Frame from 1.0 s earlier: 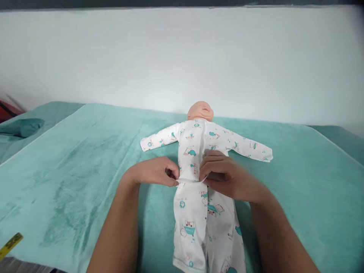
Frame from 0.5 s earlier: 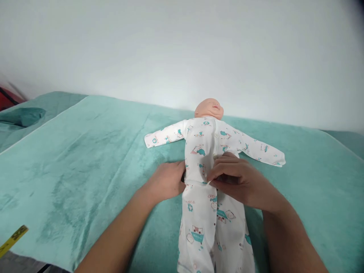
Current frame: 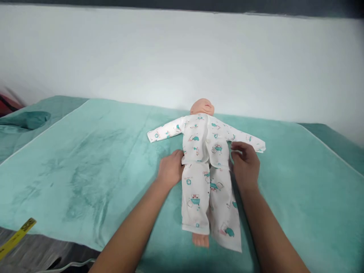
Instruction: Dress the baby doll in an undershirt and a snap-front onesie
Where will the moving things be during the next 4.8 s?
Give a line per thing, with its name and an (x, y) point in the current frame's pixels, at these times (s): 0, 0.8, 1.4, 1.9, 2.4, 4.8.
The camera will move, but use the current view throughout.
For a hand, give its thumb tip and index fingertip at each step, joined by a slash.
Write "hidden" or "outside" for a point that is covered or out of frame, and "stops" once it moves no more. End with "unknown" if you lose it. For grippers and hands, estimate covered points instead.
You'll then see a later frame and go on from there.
white printed baby shirt: (204, 138) (204, 138) (206, 139) (205, 142) (204, 141) (217, 148)
white printed baby pants: (209, 199) (216, 206) (219, 215) stops
right hand: (234, 154)/(232, 146) (225, 218)/(225, 193) (233, 176)/(232, 168) (244, 172)/(245, 179) (256, 140)/(256, 136) unknown

